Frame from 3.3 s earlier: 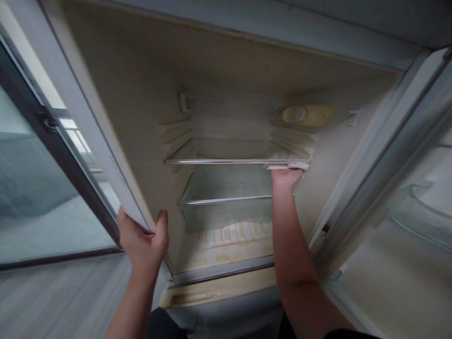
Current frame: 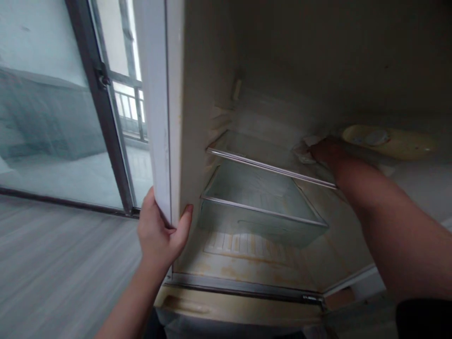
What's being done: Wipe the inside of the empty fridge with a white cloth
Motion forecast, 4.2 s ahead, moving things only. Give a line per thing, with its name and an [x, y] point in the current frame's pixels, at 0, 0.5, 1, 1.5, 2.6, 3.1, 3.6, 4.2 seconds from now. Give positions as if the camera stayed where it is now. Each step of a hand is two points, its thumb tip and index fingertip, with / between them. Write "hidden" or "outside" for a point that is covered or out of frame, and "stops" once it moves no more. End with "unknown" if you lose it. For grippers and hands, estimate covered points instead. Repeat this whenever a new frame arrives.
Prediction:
white cloth: hidden hidden hidden [442, 170] outside outside outside outside

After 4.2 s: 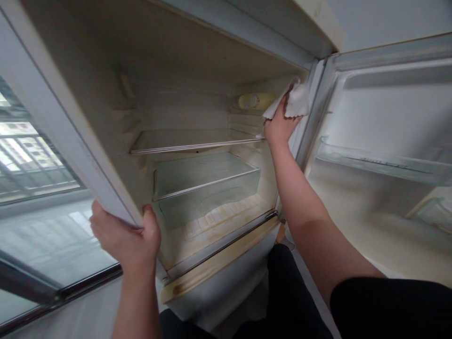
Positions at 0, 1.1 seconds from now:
white cloth: [292, 102] [269, 154]
right hand: [271, 118]/[286, 96] [260, 163]/[265, 144]

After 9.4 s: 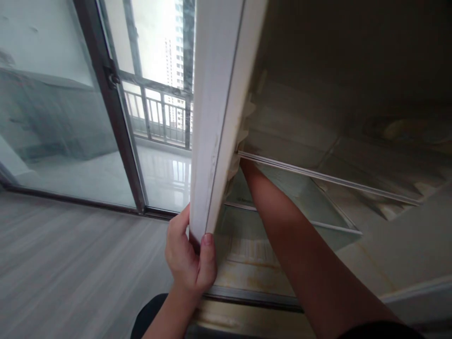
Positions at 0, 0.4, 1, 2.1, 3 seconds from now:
white cloth: hidden hidden [259, 194] [278, 211] [255, 207]
left hand: [209, 236]/[190, 208] [210, 235]/[190, 206] [212, 235]/[191, 204] [218, 238]/[196, 204] [220, 238]/[198, 205]

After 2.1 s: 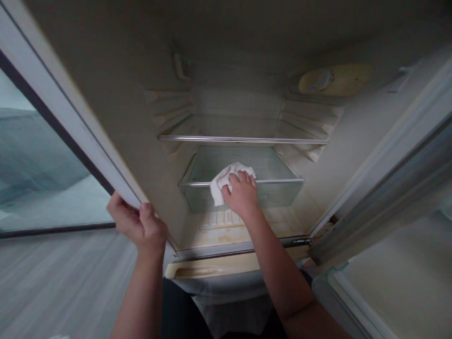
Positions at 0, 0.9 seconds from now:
white cloth: [227, 181] [205, 183]
right hand: [226, 186]/[229, 179] [201, 191]/[207, 178]

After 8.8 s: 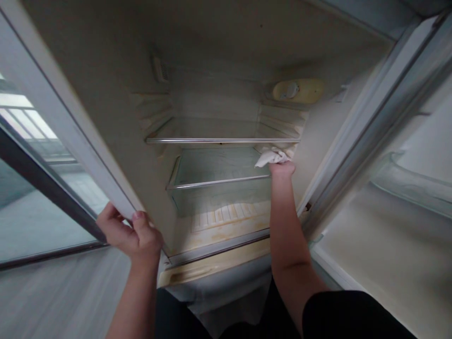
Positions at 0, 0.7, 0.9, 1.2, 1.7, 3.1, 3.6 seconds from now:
white cloth: [273, 157] [316, 131] [313, 154] [299, 184] [250, 209] [180, 238] [146, 176]
right hand: [285, 147]/[277, 137] [298, 141]/[316, 129] [291, 158]/[306, 149] [284, 188]/[298, 179] [252, 218]/[250, 207] [187, 224]/[174, 229] [140, 206]/[139, 179]

